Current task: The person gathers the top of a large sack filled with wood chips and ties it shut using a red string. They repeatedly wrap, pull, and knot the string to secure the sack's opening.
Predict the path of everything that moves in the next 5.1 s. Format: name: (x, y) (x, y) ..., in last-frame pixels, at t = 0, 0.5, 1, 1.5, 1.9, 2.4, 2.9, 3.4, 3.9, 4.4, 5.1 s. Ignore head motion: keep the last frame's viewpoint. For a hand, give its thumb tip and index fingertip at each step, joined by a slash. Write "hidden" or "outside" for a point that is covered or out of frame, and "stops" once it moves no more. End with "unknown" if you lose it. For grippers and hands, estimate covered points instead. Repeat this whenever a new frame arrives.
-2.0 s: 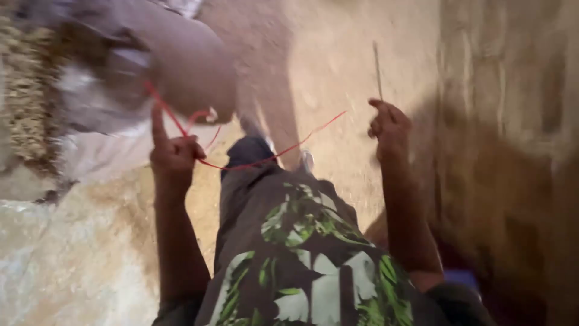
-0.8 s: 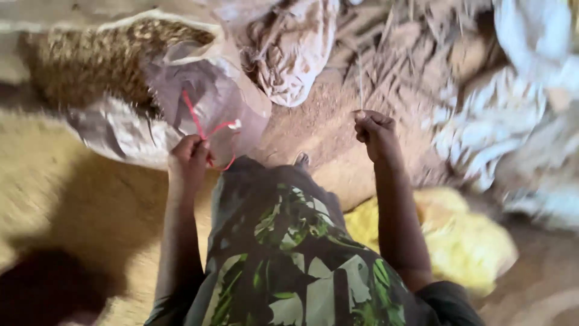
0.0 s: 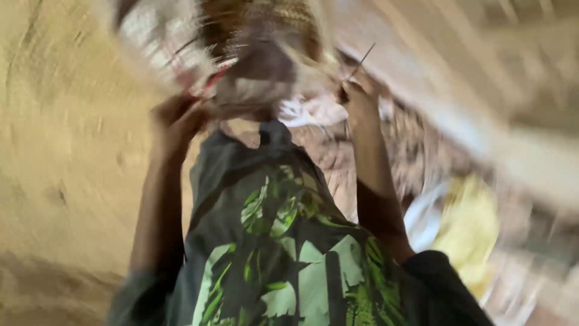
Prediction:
large woven sack of wood chips: (231, 45) (231, 45) (231, 45) (231, 45) (231, 45) (244, 58) (243, 54) (238, 47) (194, 2) stops
red string with frayed white end: (204, 91) (234, 82) (275, 91) (258, 87) (333, 134) (302, 185) (130, 153) (121, 35) (139, 89) (202, 100) (262, 143)
plain red string: (203, 57) (199, 59) (218, 66) (235, 72) (349, 191) (341, 198) (220, 275) stops
long metal needle: (361, 62) (342, 58) (318, 54) (288, 49) hidden hidden hidden hidden (146, 102) hidden hidden
left hand: (201, 103)/(205, 103) (231, 87)/(236, 85) (259, 105)/(263, 97) (250, 102)/(252, 99) (315, 181)/(331, 163) (415, 253)/(434, 219) (110, 165)/(108, 155) (103, 79)/(95, 56) outside (184, 99)/(170, 43) (227, 116)/(225, 121)
right hand: (344, 83)/(349, 71) (281, 65)/(269, 48) (281, 55)/(278, 50) (289, 67)/(288, 69) (327, 138)/(302, 136) (332, 75)/(336, 64) (337, 82)/(340, 84) (360, 68)/(360, 65) (196, 124)/(192, 127) (212, 161)/(221, 158) (305, 169)/(305, 164)

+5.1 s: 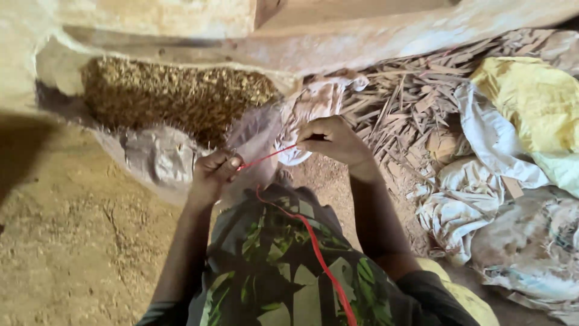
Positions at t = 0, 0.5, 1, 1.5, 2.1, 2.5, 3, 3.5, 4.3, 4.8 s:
large woven sack of wood chips: (172, 118) (172, 118) (172, 118) (172, 118) (172, 118) (172, 118) (172, 118) (200, 104) (199, 96) (198, 102)
red string with frayed white end: (267, 157) (294, 149) (281, 154) (272, 127) (282, 139) (284, 140) (276, 165) (320, 119) (279, 145) (258, 162)
left hand: (237, 161)/(240, 166) (244, 138)/(249, 136) (262, 127)/(271, 116) (267, 130)/(276, 130) (270, 133)/(278, 130) (269, 144)/(269, 147) (268, 168)/(270, 164) (222, 103)/(220, 115) (236, 107)/(228, 87) (243, 100)/(246, 101)
right hand: (301, 146)/(299, 143) (314, 121)/(313, 120) (275, 130)/(277, 133) (278, 129)/(281, 137) (280, 132)/(283, 140) (283, 136)/(284, 140) (278, 155)/(281, 153) (291, 78)/(295, 74) (287, 152)/(284, 152) (251, 128)/(249, 129)

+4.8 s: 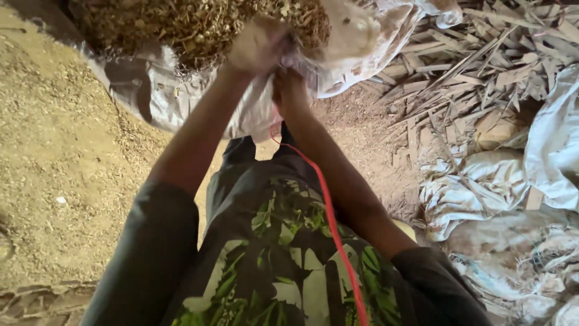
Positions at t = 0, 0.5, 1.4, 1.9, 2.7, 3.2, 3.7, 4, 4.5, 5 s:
large woven sack of wood chips: (204, 54) (220, 42) (209, 49) (193, 50) (205, 58) (205, 59) (205, 57) (195, 62) (174, 77) (220, 76)
red string with frayed white end: (275, 122) (272, 95) (269, 102) (265, 75) (256, 17) (251, 31) (255, 37) (261, 71) (260, 43) (257, 42)
long metal needle: hidden hidden hidden hidden hidden hidden hidden hidden (268, 55) (266, 43)
left hand: (278, 36)/(281, 38) (280, 3)/outside (259, 29)/(267, 24) (271, 44)/(269, 28) outside/(244, 1) (216, 10)/(225, 34) (226, 17)/(246, 38) (245, 74)/(254, 87) (256, 40)/(262, 46) (259, 50)/(264, 51)
right hand: (278, 74)/(276, 74) (273, 76)/(271, 76) (265, 55)/(268, 47) unknown

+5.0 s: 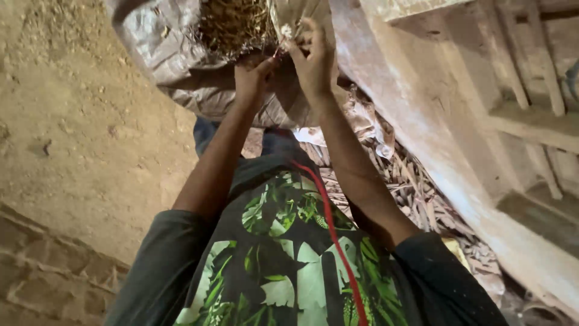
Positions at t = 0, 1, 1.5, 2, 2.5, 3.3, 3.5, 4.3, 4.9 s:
large woven sack of wood chips: (231, 50) (226, 62) (226, 58) (228, 62) (226, 57) (245, 62) (244, 63) (246, 69) (236, 61)
red string with frayed white end: (277, 54) (282, 61) (291, 69) (287, 54) (283, 45) (251, 89) (245, 97) (241, 119) (228, 99)
long metal needle: (284, 62) (295, 44) (295, 42) (279, 34) (280, 24) (245, 118) (238, 136) (221, 129) (214, 108)
left hand: (272, 60)/(274, 65) (284, 62)/(279, 66) (284, 64)/(284, 69) (280, 55)/(284, 59) (284, 45)/(280, 40) (238, 89)/(242, 94) (211, 105)/(218, 104) (219, 130)/(218, 146) (310, 126)/(313, 80)
right hand: (290, 42)/(301, 25) (293, 67)/(291, 58) (300, 67)/(296, 73) (291, 59)/(302, 53) (293, 38)/(301, 46) (332, 38)/(331, 49) (333, 40)/(331, 51) (331, 39)/(328, 51) (329, 41)/(331, 57)

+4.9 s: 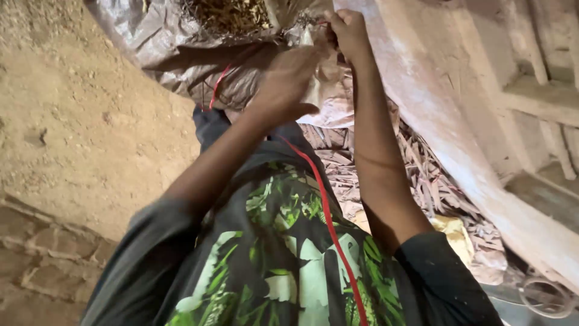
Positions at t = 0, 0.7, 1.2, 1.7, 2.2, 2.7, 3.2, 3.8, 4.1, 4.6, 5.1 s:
large woven sack of wood chips: (226, 41) (215, 34) (207, 29) (215, 38) (217, 38) (217, 43) (222, 48) (219, 46) (216, 40) (216, 38) (218, 50)
red string with frayed white end: (220, 83) (224, 79) (221, 77) (228, 76) (260, 42) (265, 46) (272, 52) (269, 59) (274, 56) (277, 59) (269, 50)
left hand: (307, 111)/(310, 61) (319, 68)/(320, 53) (282, 24)/(273, 34) (336, 68)/(342, 64) (264, 47)/(252, 35) (270, 41)/(255, 35) (271, 48)/(275, 56) (277, 61)/(278, 62) (277, 62)/(278, 56) (277, 58)/(273, 60) (272, 47)/(269, 53)
right hand: (327, 15)/(330, 33) (338, 1)/(336, 24) (311, 80)/(303, 85) (254, 65)/(259, 60) (265, 37)/(270, 38) (262, 32)/(273, 40) (256, 34)/(267, 34) (275, 56)/(267, 49) (281, 63)/(278, 51) (285, 61)/(278, 52) (277, 43)/(275, 40)

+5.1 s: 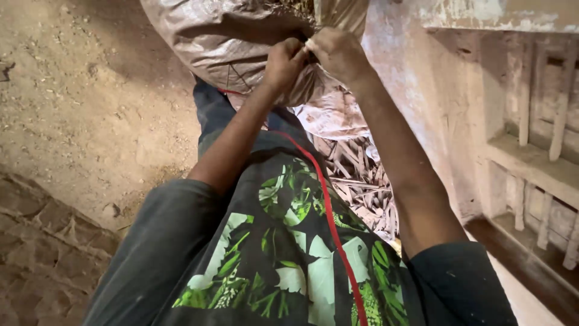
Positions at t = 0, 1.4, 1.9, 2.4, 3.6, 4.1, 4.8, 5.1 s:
large woven sack of wood chips: (253, 36) (256, 35) (266, 40) (261, 38) (261, 28) (263, 46) stops
red string with frayed white end: (304, 51) (314, 50) (297, 69) (311, 56) (310, 46) (302, 58) (307, 29) (297, 41)
long metal needle: (228, 77) (228, 77) (228, 77) (228, 77) (228, 77) (229, 78) (231, 79) (262, 96)
left hand: (307, 49)/(301, 54) (311, 45)/(307, 49) (312, 54)/(319, 51) (313, 54)/(310, 56) (314, 58)/(303, 53) (280, 35)/(277, 39) (230, 100)/(238, 96) (263, 51)/(269, 51)
right hand: (315, 47)/(314, 44) (334, 37)/(336, 46) (324, 50)/(324, 50) (326, 59)/(326, 39) (346, 50)/(343, 57) (297, 67)/(289, 62) (312, 53)/(304, 39) (305, 58)/(299, 46)

